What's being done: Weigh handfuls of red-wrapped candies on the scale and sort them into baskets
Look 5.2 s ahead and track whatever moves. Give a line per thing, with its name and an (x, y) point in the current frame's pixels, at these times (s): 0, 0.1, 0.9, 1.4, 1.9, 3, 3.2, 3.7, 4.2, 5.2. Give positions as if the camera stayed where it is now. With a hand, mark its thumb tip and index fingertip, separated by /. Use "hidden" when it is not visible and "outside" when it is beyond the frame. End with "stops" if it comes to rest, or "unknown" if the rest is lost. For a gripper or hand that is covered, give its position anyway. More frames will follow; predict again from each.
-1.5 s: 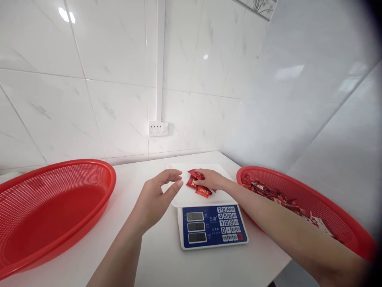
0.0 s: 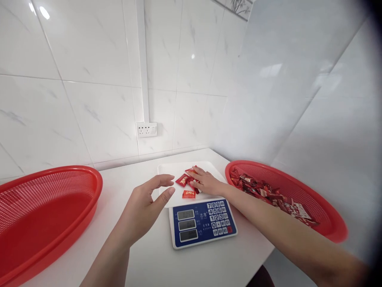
small orange-red candy packet: (189, 195) (189, 195) (188, 185) (190, 187) stops
red plastic basket: (42, 221) (42, 221) (42, 221) (42, 221) (42, 221) (42, 221) (42, 221) (42, 221) (61, 219) (104, 213)
left hand: (172, 187)/(174, 179) (173, 187)/(174, 179) (178, 188)/(176, 180) (178, 187)/(175, 179) (179, 186)/(176, 179) (177, 190)/(175, 181) (177, 191)/(175, 181) (146, 178)/(141, 167) unknown
right hand: (189, 183)/(186, 172) (189, 183)/(186, 173) (182, 188)/(178, 179) (206, 182)/(202, 173) (255, 197)/(249, 187) (210, 188)/(203, 183) (212, 192)/(203, 183) (259, 217)/(255, 199) (260, 217)/(255, 205) (263, 219)/(256, 205)

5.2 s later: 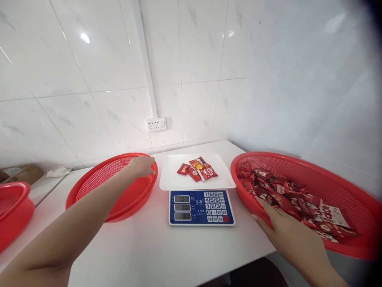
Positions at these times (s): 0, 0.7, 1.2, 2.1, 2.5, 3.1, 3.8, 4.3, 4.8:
red and yellow candy packet: (198, 163) (198, 163) (198, 163) (198, 163) (203, 163) (194, 157) (184, 149) (166, 161) (150, 172)
red and white candy packet: (207, 172) (207, 172) (207, 172) (207, 172) (207, 172) (207, 172) (182, 156) (122, 182) (122, 182)
left hand: (157, 170)/(156, 166) (190, 174)/(189, 170) (168, 168)/(166, 163) (176, 170)/(181, 164) (205, 167)/(205, 162) (199, 160)/(196, 155) (188, 156)/(182, 148) (151, 190)/(151, 174) (166, 179)/(167, 164)

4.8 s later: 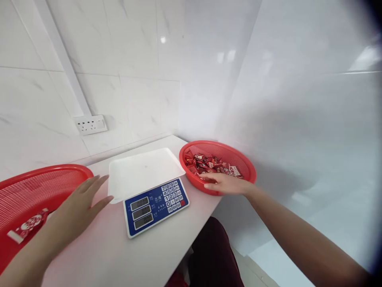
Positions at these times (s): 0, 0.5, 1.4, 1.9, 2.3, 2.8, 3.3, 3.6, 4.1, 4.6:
red and yellow candy packet: (89, 191) (62, 214) stops
red candy with white face print: hidden hidden hidden hidden hidden (163, 167) (157, 172) stops
small dark red candy: hidden hidden hidden hidden hidden (151, 167) (139, 174) stops
tiny red candy: hidden hidden hidden hidden hidden (156, 155) (149, 163) stops
left hand: (115, 191)/(113, 173) (155, 180)/(156, 168) (137, 174)/(137, 165) (137, 177)/(139, 167) (135, 177)/(137, 168) (137, 183)/(138, 172) (137, 187)/(140, 175) (139, 188)/(142, 176) stops
right hand: (204, 184)/(199, 175) (207, 182)/(194, 165) (195, 166)/(195, 155) (197, 162)/(197, 158) (196, 157)/(197, 156) (150, 160)/(149, 157) (159, 163)/(156, 154) unknown

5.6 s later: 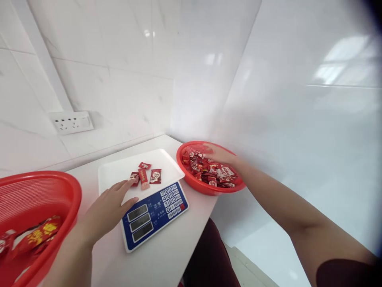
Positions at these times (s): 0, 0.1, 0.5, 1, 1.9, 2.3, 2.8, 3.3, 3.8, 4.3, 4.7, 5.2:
flat red packet with gold lettering: hidden hidden hidden hidden (165, 171) (167, 171) (167, 171) (171, 176) (168, 183) (155, 169) (161, 168) (161, 168)
small shiny red candy: hidden hidden (220, 172) (225, 152) (151, 163) (151, 170) (151, 170) (151, 170) (151, 170) (151, 170) (148, 187) (148, 187)
left hand: (136, 195)/(135, 179) (136, 195)/(135, 179) (137, 195)/(136, 180) (137, 195)/(136, 180) (132, 195)/(132, 180) (132, 195)/(132, 179) (126, 188)/(125, 175) (130, 191)/(128, 177) (130, 191)/(128, 178) (128, 190)/(127, 177) (123, 185)/(121, 174) (126, 186)/(123, 174)
right hand: (204, 158)/(202, 148) (215, 171)/(211, 158) (224, 186)/(212, 168) (218, 158)/(217, 153) (151, 166)/(154, 162) (158, 164)/(157, 156) (163, 162)/(160, 158) (162, 168)/(158, 167) (154, 180)/(147, 180) (156, 163)/(151, 161) (159, 183)/(150, 185) (155, 184)/(150, 187)

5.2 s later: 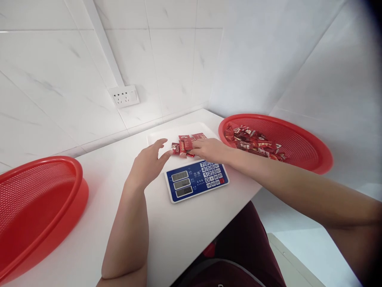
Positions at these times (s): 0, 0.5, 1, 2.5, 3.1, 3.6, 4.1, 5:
small shiny red candy: (192, 153) (238, 177) (238, 200) (229, 218) (223, 219) (219, 217) (201, 154) (194, 152)
left hand: (171, 150)/(168, 141) (174, 144)/(173, 137) (186, 169)/(187, 167) (226, 219)/(215, 225) (223, 217)/(219, 227) (220, 219)/(217, 230) (195, 199)/(196, 194) (177, 195)/(179, 194)
right hand: (195, 154)/(190, 156) (236, 179)/(230, 175) (229, 194)/(223, 196) (224, 215)/(226, 222) (223, 215)/(224, 224) (221, 216)/(222, 220) (207, 155)/(203, 155) (196, 153)/(192, 137)

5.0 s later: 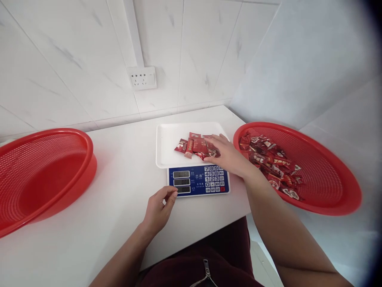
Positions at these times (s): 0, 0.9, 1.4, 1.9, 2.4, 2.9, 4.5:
flat red packet with gold lettering: (211, 143) (212, 142) (212, 142) (225, 131) (195, 216) (196, 215) hidden
left hand: (175, 193)/(177, 192) (181, 198)/(183, 199) (181, 199)/(184, 199) (182, 199)/(184, 199) (193, 210)/(192, 212) (196, 215)/(194, 211) (194, 211)/(194, 208)
right hand: (203, 156)/(203, 138) (212, 147)/(210, 137) (212, 147)/(210, 138) (222, 142)/(221, 136) (208, 224)/(202, 219) (196, 217)/(204, 225) (292, 154)/(289, 154)

